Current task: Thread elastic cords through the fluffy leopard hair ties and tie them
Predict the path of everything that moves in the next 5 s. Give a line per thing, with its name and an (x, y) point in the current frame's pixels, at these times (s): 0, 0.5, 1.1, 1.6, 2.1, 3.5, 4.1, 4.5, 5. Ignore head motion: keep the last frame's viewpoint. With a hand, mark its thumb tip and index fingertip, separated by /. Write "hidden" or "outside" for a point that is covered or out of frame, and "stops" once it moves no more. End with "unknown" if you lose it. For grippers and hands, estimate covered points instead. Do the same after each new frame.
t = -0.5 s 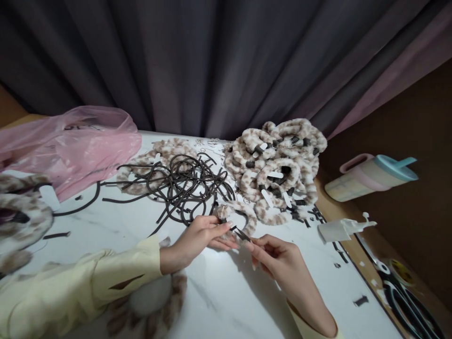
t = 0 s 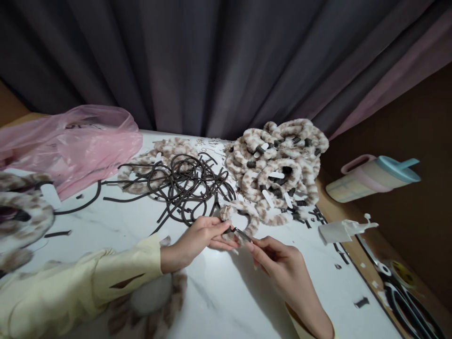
left hand: (236, 222)/(234, 232) (234, 218)/(235, 227) (230, 215)/(235, 224) (236, 221)/(238, 224) (239, 222)/(238, 224) (233, 217)/(233, 224) stops
right hand: (247, 244)/(251, 259) (248, 248)/(249, 255) (247, 246)/(248, 258) (249, 247)/(252, 261) (251, 247)/(255, 261) (238, 233)/(241, 248) (239, 234)/(239, 250) (241, 236)/(243, 255) (241, 233)/(244, 249)

